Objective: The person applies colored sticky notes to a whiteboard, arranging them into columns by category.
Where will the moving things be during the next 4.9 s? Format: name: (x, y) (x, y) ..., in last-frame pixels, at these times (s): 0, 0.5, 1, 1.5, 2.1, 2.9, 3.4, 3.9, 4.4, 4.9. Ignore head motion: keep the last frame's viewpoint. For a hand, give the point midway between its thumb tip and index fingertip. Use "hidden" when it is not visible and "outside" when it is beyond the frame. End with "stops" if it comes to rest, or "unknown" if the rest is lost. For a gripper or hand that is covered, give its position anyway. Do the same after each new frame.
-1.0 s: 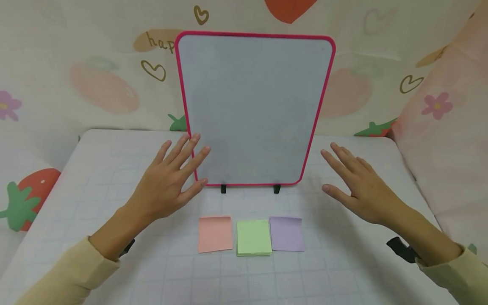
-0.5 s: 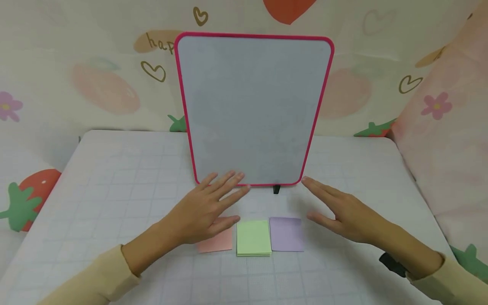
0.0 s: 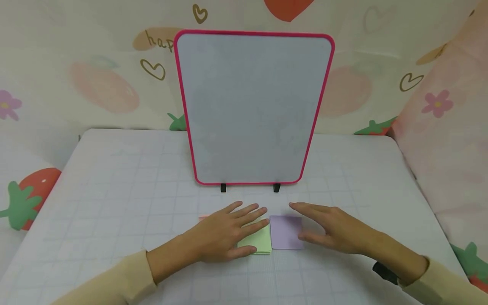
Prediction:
purple sticky note: (287, 232) (287, 232) (287, 232) (287, 232) (288, 232) (287, 230) (286, 228) (286, 226) stops
left hand: (259, 230) (264, 240) (265, 242) unknown
right hand: (288, 216) (287, 225) (285, 231) (286, 232) (286, 232) (287, 230) (287, 227) (286, 224) (286, 223) (288, 218)

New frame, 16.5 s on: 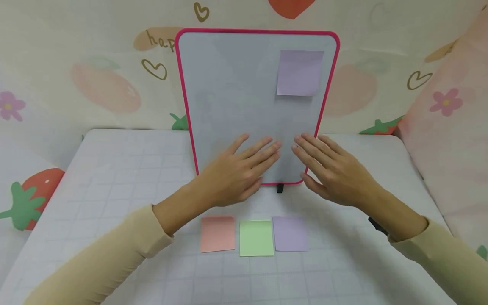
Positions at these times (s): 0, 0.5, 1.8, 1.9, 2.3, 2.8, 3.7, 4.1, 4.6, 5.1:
left hand: (265, 165) (263, 215) (264, 239) stops
right hand: (292, 160) (286, 206) (290, 235) stops

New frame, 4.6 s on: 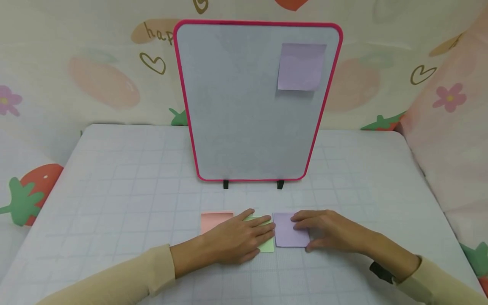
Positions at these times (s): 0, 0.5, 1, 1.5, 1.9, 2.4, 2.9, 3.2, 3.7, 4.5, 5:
purple sticky note: (291, 230) (291, 229) (291, 229) (291, 227) (291, 223) (290, 222) (290, 222) (290, 221) (290, 221) (290, 218) (290, 214)
right hand: (292, 232) (292, 232) (290, 233) (289, 231) (290, 224) (289, 222) (289, 221) (289, 221) (291, 219) (296, 215) (297, 208)

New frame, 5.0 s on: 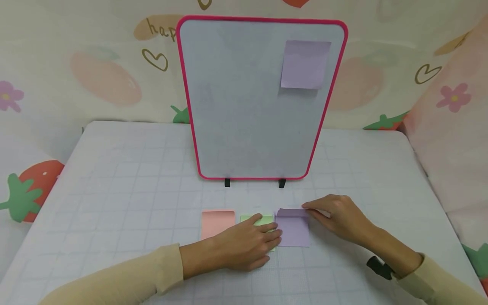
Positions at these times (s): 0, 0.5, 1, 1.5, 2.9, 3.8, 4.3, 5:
purple sticky note: (292, 213) (293, 205) (291, 187) (288, 162) (295, 118) stops
right hand: (299, 207) (300, 198) (296, 185) (296, 165) (301, 124) stops

